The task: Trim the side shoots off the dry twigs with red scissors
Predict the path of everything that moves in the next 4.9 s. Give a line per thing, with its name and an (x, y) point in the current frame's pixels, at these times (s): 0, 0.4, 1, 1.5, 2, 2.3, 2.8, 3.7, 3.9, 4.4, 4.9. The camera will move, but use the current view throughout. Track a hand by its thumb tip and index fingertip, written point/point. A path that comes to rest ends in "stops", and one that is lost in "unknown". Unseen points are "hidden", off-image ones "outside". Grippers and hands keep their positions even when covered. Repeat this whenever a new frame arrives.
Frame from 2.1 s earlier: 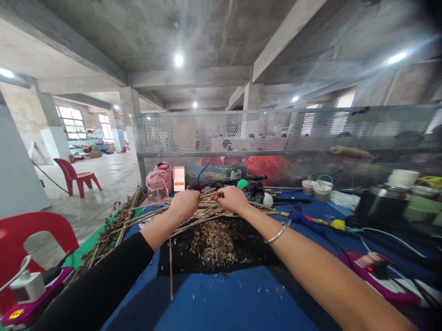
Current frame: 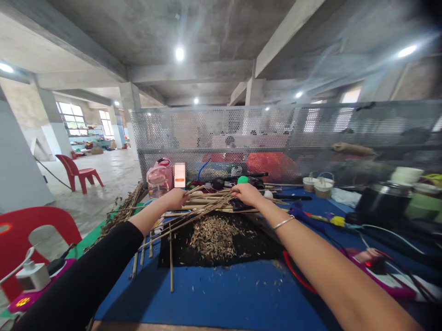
bundle of dry twigs: (169, 202) (169, 196) (163, 195) (184, 213) (180, 205) (168, 191) (164, 196) (188, 191) (191, 195) (186, 208) (164, 204)
left hand: (190, 198)/(187, 205) (180, 193)/(183, 193) (177, 185)/(174, 189) (205, 189)/(204, 202) (202, 193)/(198, 196) (190, 183)/(186, 187) (188, 190)/(185, 193) (205, 191)/(200, 193) (209, 187)/(204, 190) (211, 176)/(207, 188) (184, 173)/(182, 186)
right hand: (233, 194)/(232, 195) (229, 193)/(239, 197) (217, 197)/(219, 198) (186, 220)/(184, 218) (188, 218)/(178, 211) (211, 202)/(205, 199) (207, 201)/(206, 204) (216, 187)/(220, 189) (215, 180)/(215, 186) (211, 171)/(207, 178) (215, 181)/(209, 189)

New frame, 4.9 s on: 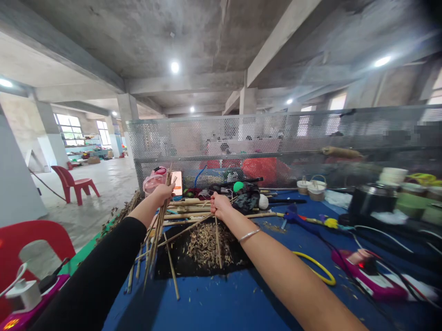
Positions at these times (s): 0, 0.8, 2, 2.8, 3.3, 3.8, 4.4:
bundle of dry twigs: (161, 213) (165, 218) (178, 202) (170, 216) (171, 215) (140, 213) (143, 214)
left hand: (180, 182)/(178, 194) (193, 198)/(186, 200) (196, 202)/(191, 201) (190, 185)/(189, 191) (196, 200)/(193, 204) (174, 197)/(168, 199) (174, 206)/(165, 209)
right hand: (211, 188)/(205, 197) (212, 214)/(208, 218) (205, 201)/(207, 202) unknown

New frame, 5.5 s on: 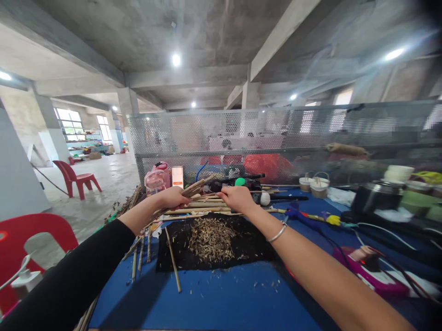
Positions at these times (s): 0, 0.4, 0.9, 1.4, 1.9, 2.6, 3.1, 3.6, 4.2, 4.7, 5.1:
bundle of dry twigs: (166, 204) (176, 210) (179, 202) (169, 150) (190, 199) (192, 215) (202, 208) (203, 210) (202, 212) (204, 212) (207, 211)
left hand: (194, 202)/(184, 206) (204, 190)/(198, 196) (205, 193)/(198, 195) (172, 134)/(172, 138) (193, 188)/(197, 191) (179, 215)/(180, 209) (186, 217)/(189, 215) (189, 223)/(190, 219) (180, 216)/(181, 215) (183, 212)/(184, 210) (191, 207)/(192, 209)
right hand: (219, 193)/(225, 196) (216, 174)/(213, 181) (209, 176)/(205, 177) (216, 174)/(224, 160) (212, 203)/(208, 196) (220, 216)/(215, 203) (223, 220)/(218, 221) (215, 222)/(213, 226) (220, 218)/(219, 223) stops

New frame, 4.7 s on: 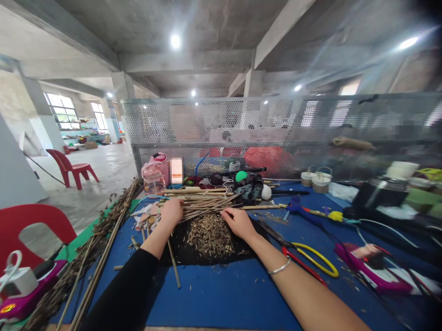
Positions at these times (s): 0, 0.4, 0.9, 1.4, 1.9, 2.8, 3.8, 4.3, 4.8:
left hand: (182, 205)/(183, 204) (190, 200)/(191, 202) (193, 217)/(193, 211) (188, 202)/(188, 203) (189, 205)/(192, 206) (187, 205)/(189, 206) (179, 195)/(179, 194) (149, 188)/(154, 191) (171, 203)/(169, 207)
right hand: (222, 212)/(221, 217) (224, 212)/(222, 217) (230, 207)/(229, 213) (227, 212)/(225, 216) (225, 215)/(222, 215) (221, 208)/(220, 209) (242, 203)/(242, 204) (146, 294)/(156, 250) (202, 245)/(200, 231)

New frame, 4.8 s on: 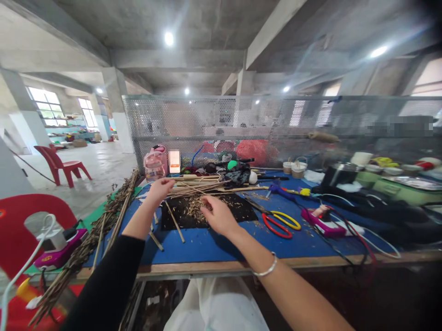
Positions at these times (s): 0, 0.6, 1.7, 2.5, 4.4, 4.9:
red-handled scissors: (270, 221) (270, 221) (268, 219) (220, 206) stops
single dry twig: hidden hidden hidden (212, 213) (215, 222) (218, 225)
short bamboo stick: (174, 221) (155, 212) stops
left hand: (175, 181)/(173, 185) (156, 227)/(152, 226) (197, 189)/(199, 192) (212, 205)/(211, 204) (218, 213)/(216, 214) (220, 216)/(217, 213)
right hand: (201, 209)/(200, 200) (217, 229)/(215, 230) (271, 218)/(268, 209) (213, 207)/(215, 198) (212, 206)/(219, 203) (211, 204)/(218, 201)

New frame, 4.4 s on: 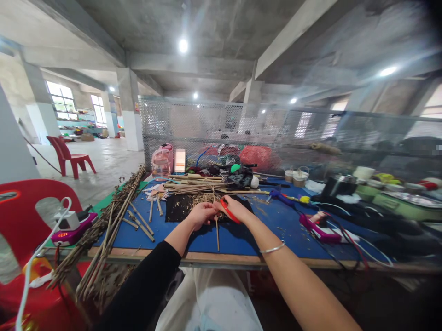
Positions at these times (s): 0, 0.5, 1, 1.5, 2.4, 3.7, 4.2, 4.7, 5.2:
red-handled scissors: (227, 208) (223, 208) (226, 208) (222, 210) (223, 213) stops
right hand: (214, 205)/(221, 203) (213, 203)/(220, 201) (215, 202)/(222, 205) (210, 207)/(216, 204) (213, 211)/(220, 205) (213, 211)/(219, 206) (212, 211)/(219, 213) stops

